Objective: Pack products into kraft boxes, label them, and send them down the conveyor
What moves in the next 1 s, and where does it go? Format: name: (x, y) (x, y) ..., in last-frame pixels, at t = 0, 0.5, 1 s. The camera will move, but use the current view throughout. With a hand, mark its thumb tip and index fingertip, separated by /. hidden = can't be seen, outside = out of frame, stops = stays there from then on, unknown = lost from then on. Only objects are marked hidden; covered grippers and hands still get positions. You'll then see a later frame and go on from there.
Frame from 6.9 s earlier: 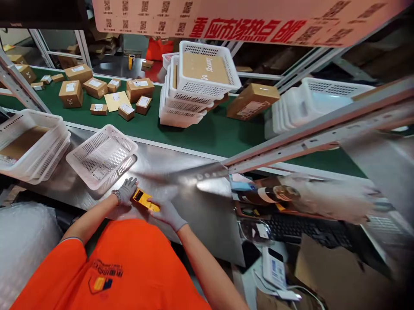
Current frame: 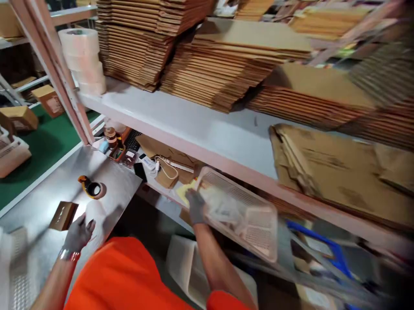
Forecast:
white shipping label: hidden (77, 209) (65, 220)
right hand: (182, 186)/(180, 188) (74, 216)/(80, 218) (68, 221)/(73, 218)

